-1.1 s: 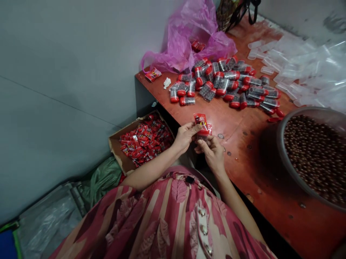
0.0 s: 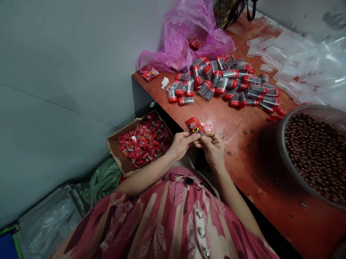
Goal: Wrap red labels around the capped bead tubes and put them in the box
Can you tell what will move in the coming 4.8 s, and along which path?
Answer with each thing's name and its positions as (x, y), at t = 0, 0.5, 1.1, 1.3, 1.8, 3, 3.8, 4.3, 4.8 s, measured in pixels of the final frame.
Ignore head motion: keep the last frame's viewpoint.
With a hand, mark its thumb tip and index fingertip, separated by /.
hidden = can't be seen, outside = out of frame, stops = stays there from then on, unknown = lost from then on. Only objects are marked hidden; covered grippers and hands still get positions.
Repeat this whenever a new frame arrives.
red label sleeve: (206, 128) (206, 128) (211, 128) (207, 126) (198, 126) (189, 117) (196, 118) (196, 117) (199, 118)
left hand: (199, 134)/(199, 137) (197, 135)/(196, 128) (209, 131)/(211, 126) (208, 127)/(207, 122) (201, 125)/(198, 129) (189, 116)/(191, 119) (197, 118)/(198, 123) (201, 124)/(202, 126) (200, 122)/(202, 128)
right hand: (201, 137)/(203, 136) (219, 135)/(220, 137) (215, 126)/(217, 124) (213, 124)/(217, 120) (233, 108)/(230, 101) (200, 139)/(201, 140) (201, 138)/(202, 138) (203, 137)/(202, 136) (205, 138)/(203, 140)

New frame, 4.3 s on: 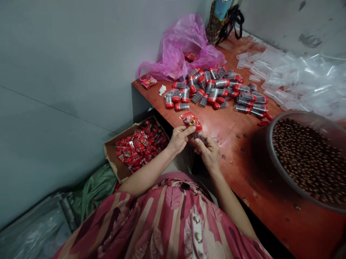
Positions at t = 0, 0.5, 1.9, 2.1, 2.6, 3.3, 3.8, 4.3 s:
red label sleeve: (191, 122) (193, 122) (185, 127) (186, 131) hidden hidden hidden hidden
red-capped bead tube: (198, 134) (198, 133) (190, 135) (189, 137) hidden hidden hidden hidden
stack of red label sleeves: hidden hidden hidden hidden hidden (146, 77) (144, 77) (155, 76)
left hand: (195, 127)/(196, 129) (194, 125)/(196, 132) (192, 135)/(194, 138) (192, 139)/(192, 146) (151, 124)/(151, 123) (148, 83)/(143, 75) (148, 82)/(141, 73) (153, 90)/(148, 84)
right hand: (197, 140)/(197, 139) (199, 141)/(198, 143) (195, 142)/(197, 140) (192, 140)/(197, 140) (171, 104)/(171, 109) (149, 79)/(152, 80) (149, 73)/(151, 75) (166, 77)/(171, 79)

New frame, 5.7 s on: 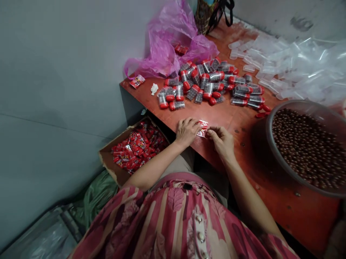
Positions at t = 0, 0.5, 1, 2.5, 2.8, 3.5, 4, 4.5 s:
red label sleeve: (203, 127) (201, 126) (176, 130) (179, 119) (176, 120) (176, 124) (177, 128) (166, 136)
red-capped bead tube: (177, 105) (177, 105) (176, 106) (187, 132) (186, 132) (184, 133) (182, 135) (173, 140)
left hand: (201, 129)/(202, 126) (198, 129)/(197, 122) (175, 129)/(177, 132) (182, 126)/(184, 130) (182, 127)/(184, 130) (183, 131)/(186, 135) (184, 134)/(190, 134) (169, 141)/(174, 140)
right hand: (211, 131)/(209, 129) (205, 123)/(208, 118) (180, 109)/(177, 105) (187, 137)/(188, 135) (185, 138)/(187, 137) (185, 139)/(188, 138) (183, 141)/(186, 139) (175, 146)/(182, 142)

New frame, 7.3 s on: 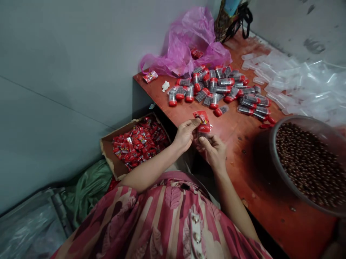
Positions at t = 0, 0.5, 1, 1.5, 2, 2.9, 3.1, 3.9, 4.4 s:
red label sleeve: (202, 121) (202, 121) (204, 130) (189, 119) (196, 118) (192, 128) (180, 130) hidden hidden
red-capped bead tube: (204, 134) (205, 134) (200, 135) (190, 131) (199, 129) (194, 135) (183, 136) hidden hidden
left hand: (203, 120)/(201, 125) (205, 128)/(203, 133) (203, 138)/(196, 143) (193, 125)/(195, 129) (198, 127)/(197, 130) (198, 137)/(198, 140) (179, 135)/(184, 137) (205, 129)/(209, 128) (205, 130)/(203, 133)
right hand: (201, 138)/(202, 138) (204, 137)/(204, 138) (208, 130)/(207, 130) (201, 134)/(204, 128) (200, 139)/(204, 137) (195, 140)/(202, 139) (188, 142)/(196, 138) (215, 131)/(217, 131) (214, 122)/(214, 119)

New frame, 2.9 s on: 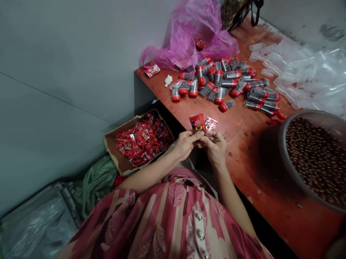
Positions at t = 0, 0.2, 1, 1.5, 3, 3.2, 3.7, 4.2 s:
red label sleeve: (197, 124) (185, 126) hidden hidden hidden hidden hidden hidden
red-capped bead tube: (200, 132) (188, 132) hidden hidden hidden hidden hidden hidden
red label sleeve: hidden hidden (212, 123) (209, 125) (211, 118) (210, 119) (213, 116) (207, 118)
red-capped bead tube: (227, 105) (227, 105) (227, 105) (227, 105) (212, 132) (213, 132) (213, 129) (208, 130)
left hand: (204, 133)/(204, 136) (184, 132)/(188, 133) (210, 125)/(214, 124) (211, 126)/(209, 130) (215, 124)/(213, 125) (214, 125)/(213, 128) (215, 125)/(213, 131) (215, 126)/(210, 132)
right hand: (201, 136)/(207, 136) (193, 138)/(201, 134) (221, 126)/(222, 127) (220, 118)/(219, 114) (211, 138)/(211, 137) (211, 137)/(210, 137) (215, 133)/(212, 134) (212, 134)/(210, 136)

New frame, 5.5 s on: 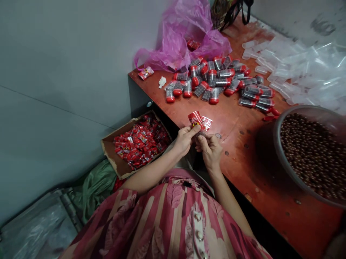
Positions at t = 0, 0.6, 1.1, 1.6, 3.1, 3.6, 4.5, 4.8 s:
stack of red label sleeves: (206, 123) (206, 123) (206, 123) (206, 123) (206, 123) (206, 123) (200, 129) (208, 124)
red label sleeve: (196, 120) (196, 125) (195, 125) (199, 122) (203, 119) (206, 119) (207, 119) (200, 121)
left hand: (200, 126)/(199, 133) (202, 131)/(205, 135) (202, 132)/(208, 134) (191, 123)/(200, 134) (195, 122)/(199, 127) (199, 130)/(202, 130) (198, 134)/(199, 134) (204, 126)/(200, 132)

